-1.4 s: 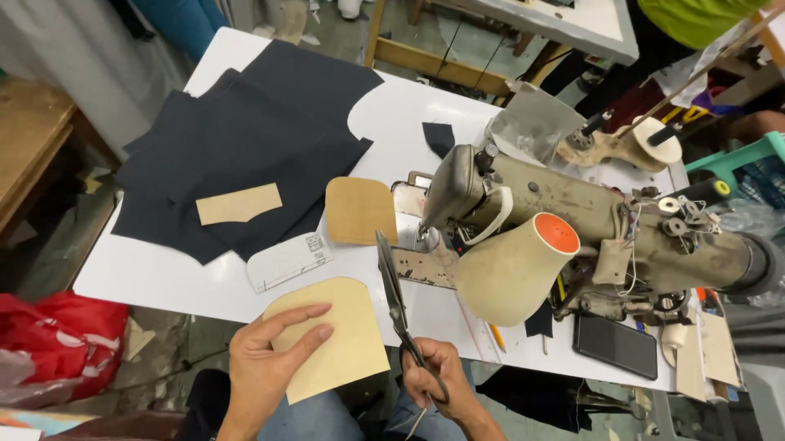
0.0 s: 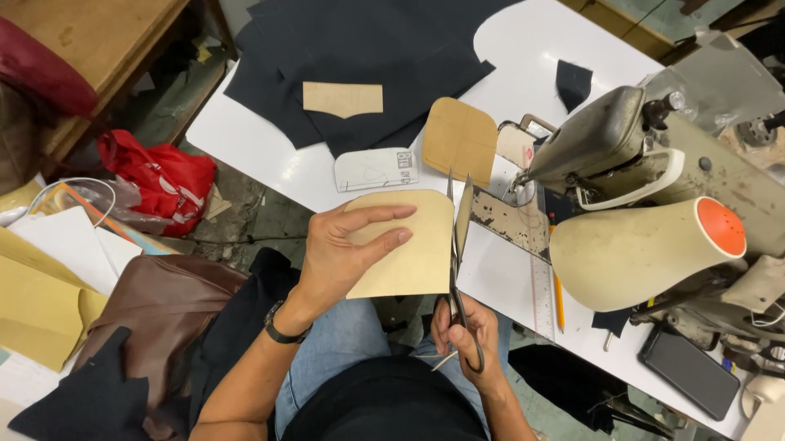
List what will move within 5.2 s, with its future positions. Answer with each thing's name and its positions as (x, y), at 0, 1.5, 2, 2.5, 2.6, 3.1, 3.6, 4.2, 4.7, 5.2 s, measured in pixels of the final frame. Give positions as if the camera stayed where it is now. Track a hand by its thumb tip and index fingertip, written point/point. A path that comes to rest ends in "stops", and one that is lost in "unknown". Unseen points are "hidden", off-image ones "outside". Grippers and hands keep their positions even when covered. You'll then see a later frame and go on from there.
pale yellow pocket pattern card: (397, 243) (399, 251) (402, 252) (405, 254) stops
left hand: (408, 233)/(409, 210) (409, 241)/(409, 217) (413, 243)/(413, 220) stops
right hand: (449, 327)/(441, 330) (443, 328)/(439, 328) (445, 327)/(443, 327) (445, 326)/(444, 327) (445, 326)/(444, 327) (441, 323)/(445, 331) (441, 321)/(454, 335) (440, 322)/(452, 335) (439, 322)/(456, 338) (440, 321)/(459, 337)

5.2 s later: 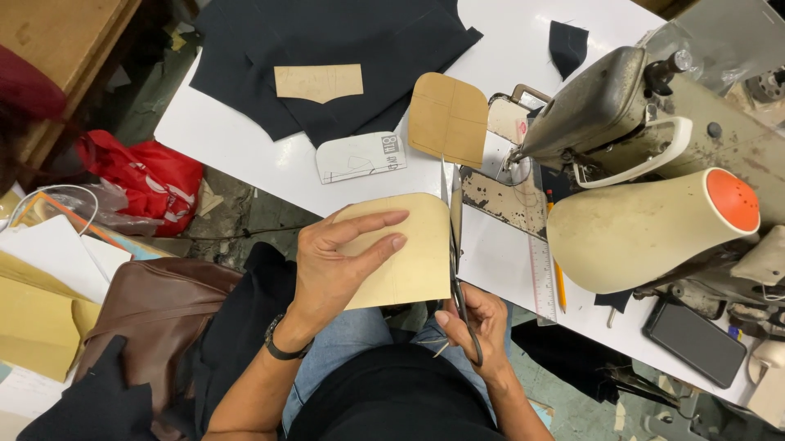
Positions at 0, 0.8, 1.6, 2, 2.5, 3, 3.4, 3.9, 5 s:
pale yellow pocket pattern card: (396, 249) (393, 250) (390, 250) (387, 249) (383, 248) (382, 250) (381, 249) stops
large black-handled tailor's scissors: (454, 263) (453, 266) (451, 267) (451, 267) (450, 264) (450, 265) (450, 265) (447, 266) (475, 228)
right hand: (436, 313)/(456, 328) (437, 315)/(456, 329) (438, 316)/(458, 331) (438, 317)/(458, 333) (440, 320)/(462, 333) (439, 320)/(462, 333) (440, 321)/(461, 333) (439, 322)/(459, 335) (453, 281)/(452, 281)

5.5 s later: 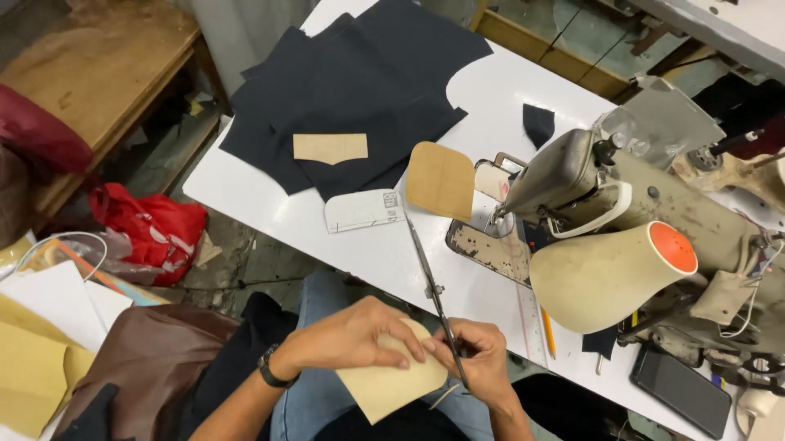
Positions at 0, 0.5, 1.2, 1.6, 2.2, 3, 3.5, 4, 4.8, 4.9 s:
pale yellow pocket pattern card: (390, 369) (406, 301) (397, 276) (385, 271) (380, 266) (363, 248) (367, 251) stops
large black-handled tailor's scissors: (434, 294) (490, 268) (487, 258) (473, 247) (468, 249) (433, 301) stops
left hand: (412, 366)/(427, 362) (385, 299)/(385, 270) (377, 298)/(358, 270) (346, 272)/(343, 256) (403, 314)/(391, 274) (394, 285)/(378, 258) (396, 287)/(383, 261) stops
right hand: (423, 343)/(432, 346) (450, 301)/(456, 311) (442, 289)/(444, 298) (435, 289)/(438, 301) (434, 291)/(436, 305) (423, 358)/(420, 363) stops

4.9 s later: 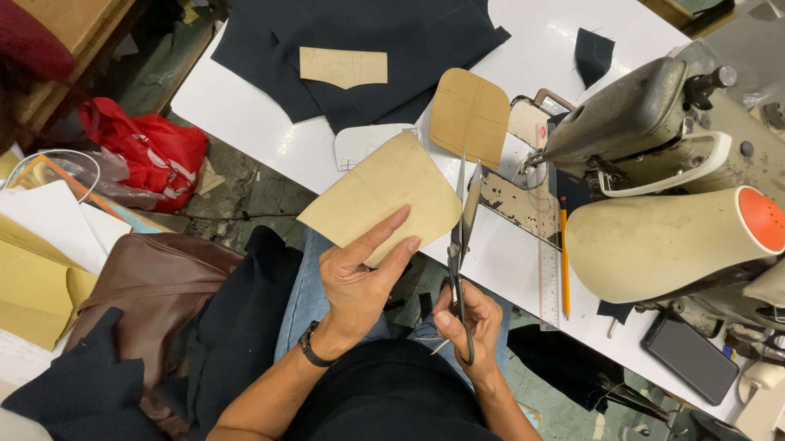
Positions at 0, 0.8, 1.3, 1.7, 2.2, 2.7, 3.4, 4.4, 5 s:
right hand: (438, 311)/(435, 317) (433, 310)/(445, 327) (434, 310)/(444, 328) (441, 313)/(448, 327) (437, 315)/(444, 324) (435, 314)/(446, 331) stops

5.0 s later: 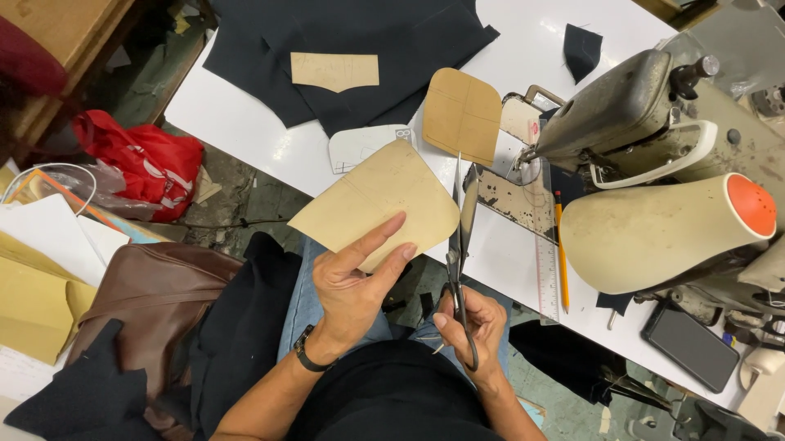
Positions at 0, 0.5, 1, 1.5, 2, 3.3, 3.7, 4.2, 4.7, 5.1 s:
pale yellow pocket pattern card: (379, 206) (377, 202) (375, 198) (375, 192) (375, 188) (369, 181) (369, 179) (383, 162) (412, 176) (429, 193)
large black-handled tailor's scissors: (454, 257) (452, 258) (452, 258) (452, 258) (449, 258) (444, 260) (442, 257) (476, 222) (483, 199) (477, 185)
left hand: (411, 248)/(397, 220) (407, 247)/(393, 217) (404, 244)/(393, 214) (403, 240)/(392, 209) (397, 237)/(392, 206) (387, 229)/(385, 198) (385, 226)/(384, 196) (396, 208)/(391, 168) (412, 218)/(416, 171) (421, 231)/(427, 172)
right hand: (434, 313)/(448, 331) (433, 313)/(448, 330) (433, 313)/(449, 330) (435, 314)/(450, 329) (435, 315)/(450, 330) (432, 314)/(448, 331) (431, 312)/(447, 329) (461, 261)/(482, 280) (485, 259)/(495, 238) (454, 221)/(476, 195)

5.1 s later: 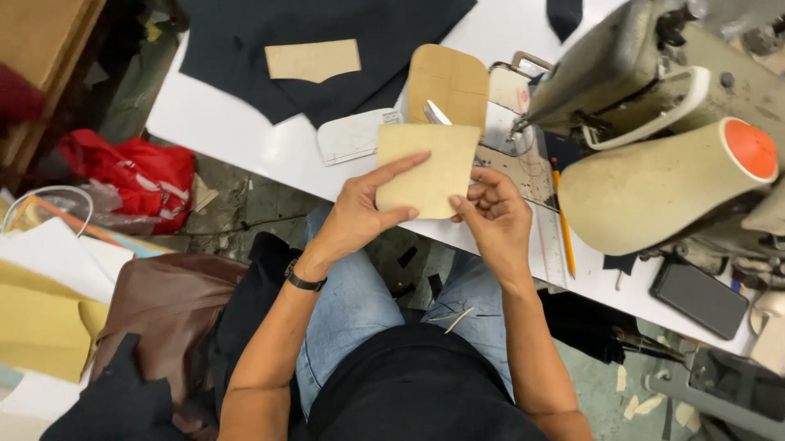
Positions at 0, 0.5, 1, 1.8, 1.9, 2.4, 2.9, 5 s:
pale yellow pocket pattern card: (424, 172) (422, 164) (420, 172) (418, 183) (414, 198) (425, 196) (427, 185) (427, 185)
large black-handled tailor's scissors: (472, 159) (472, 159) (476, 164) (494, 159) stops
white printed paper pattern: (356, 136) (356, 136) (356, 136) (356, 136) (356, 136) (369, 147) (476, 48) (454, 48)
tan pointed pocket flap pattern: (314, 60) (314, 60) (314, 60) (314, 60) (314, 60) (314, 60) (314, 60) (341, 80)
left hand: (421, 212)/(420, 151) (409, 197)/(410, 166) (448, 249)/(459, 202) (420, 198)/(415, 163) (403, 181)/(398, 149) (383, 167)/(364, 122) (453, 44)/(498, 36) (305, 74)/(320, 63)
right hand: (453, 198)/(472, 169) (448, 196)/(467, 164) (485, 181)/(481, 169) (442, 210)/(446, 191) (442, 214)/(445, 203) (459, 200)/(468, 194) (472, 193)/(481, 198) unknown

